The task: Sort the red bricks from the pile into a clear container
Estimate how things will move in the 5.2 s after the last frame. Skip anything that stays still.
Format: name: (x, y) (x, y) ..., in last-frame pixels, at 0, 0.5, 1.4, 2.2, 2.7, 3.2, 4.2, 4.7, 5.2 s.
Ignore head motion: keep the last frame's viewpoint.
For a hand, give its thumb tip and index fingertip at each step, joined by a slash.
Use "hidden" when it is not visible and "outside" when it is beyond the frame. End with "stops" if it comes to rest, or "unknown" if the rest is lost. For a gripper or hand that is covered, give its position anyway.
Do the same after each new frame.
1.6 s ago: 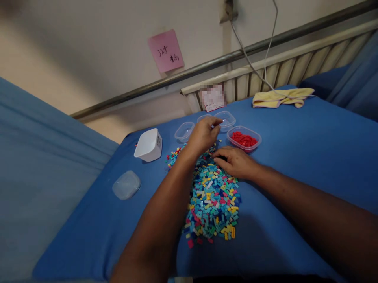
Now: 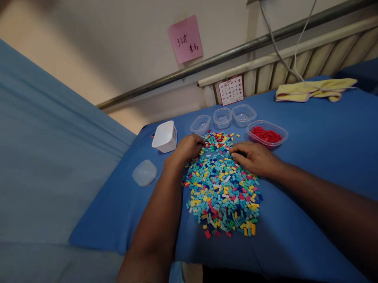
left hand: (200, 146)/(205, 146) (195, 154)/(201, 153) (196, 151)/(200, 150) (198, 152)/(201, 154) (221, 137)/(225, 138) (232, 119)/(235, 118) (180, 144)/(184, 141) (182, 152)/(188, 151) (185, 155)/(190, 154)

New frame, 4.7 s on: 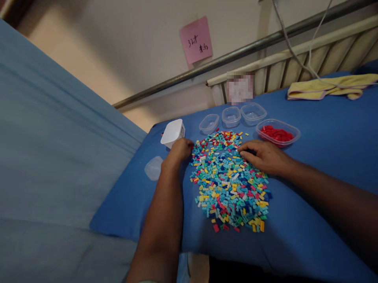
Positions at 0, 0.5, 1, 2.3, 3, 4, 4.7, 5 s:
left hand: (190, 149)/(196, 148) (193, 152)/(198, 151) (201, 144)/(202, 142) (195, 147)/(199, 146) (196, 145)/(200, 146) (216, 138)/(212, 139) (253, 122)/(255, 120) (206, 126)/(206, 126)

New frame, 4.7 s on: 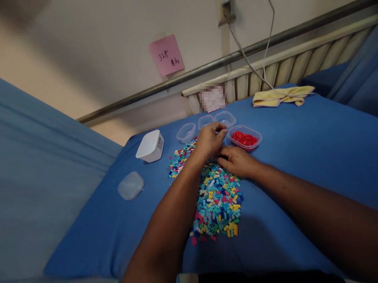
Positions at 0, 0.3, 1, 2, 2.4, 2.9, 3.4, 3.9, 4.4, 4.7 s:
left hand: (225, 131)/(227, 130) (183, 137)/(184, 137) (180, 158)/(182, 159) (179, 155)/(183, 153) (180, 157)/(183, 158) (179, 157)/(179, 158) (179, 154)/(180, 155) (173, 154)/(178, 149) (182, 157)/(185, 156) (181, 157)/(181, 157)

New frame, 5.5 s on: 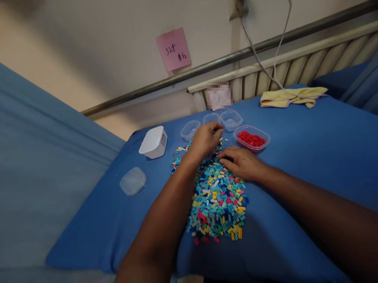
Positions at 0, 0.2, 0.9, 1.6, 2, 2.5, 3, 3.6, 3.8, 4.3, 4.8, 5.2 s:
small red brick: hidden hidden hidden hidden hidden hidden (190, 148) (216, 141) (235, 129) hidden hidden hidden
left hand: (221, 131)/(223, 129) (188, 141)/(192, 139) (181, 148)/(187, 144) (189, 154)/(195, 151) (183, 155)/(191, 151) (185, 154)/(191, 151) (191, 150)/(191, 145) (217, 140)/(216, 139) (235, 130)/(237, 127) (193, 144)/(195, 145) (190, 154)/(192, 157) (194, 151)/(199, 150)

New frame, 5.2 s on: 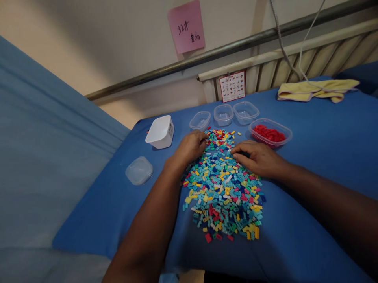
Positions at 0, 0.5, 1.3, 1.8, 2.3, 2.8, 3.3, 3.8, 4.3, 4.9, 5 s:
small red brick: hidden hidden (218, 138) (261, 118) hidden hidden hidden hidden hidden hidden hidden
left hand: (203, 142)/(208, 142) (203, 144)/(206, 148) (219, 139)/(216, 138) (260, 119)/(261, 116) (198, 134)/(200, 134) (197, 142)/(200, 140) (202, 142)/(207, 143) (200, 144)/(203, 145) (215, 135)/(214, 135) (225, 136)/(229, 135) (225, 142)/(228, 143)

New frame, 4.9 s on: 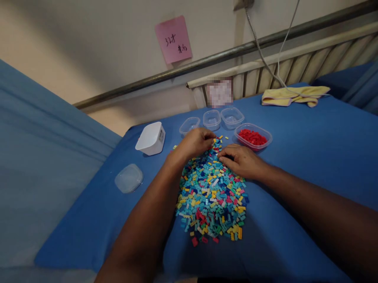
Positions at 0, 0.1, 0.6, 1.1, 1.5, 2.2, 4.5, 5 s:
left hand: (213, 142)/(217, 141) (213, 147)/(217, 148) (225, 135)/(226, 137) (207, 145)/(213, 143) (189, 150)/(197, 147) (192, 152)/(196, 152) (190, 154)/(193, 153) (188, 151)/(189, 149)

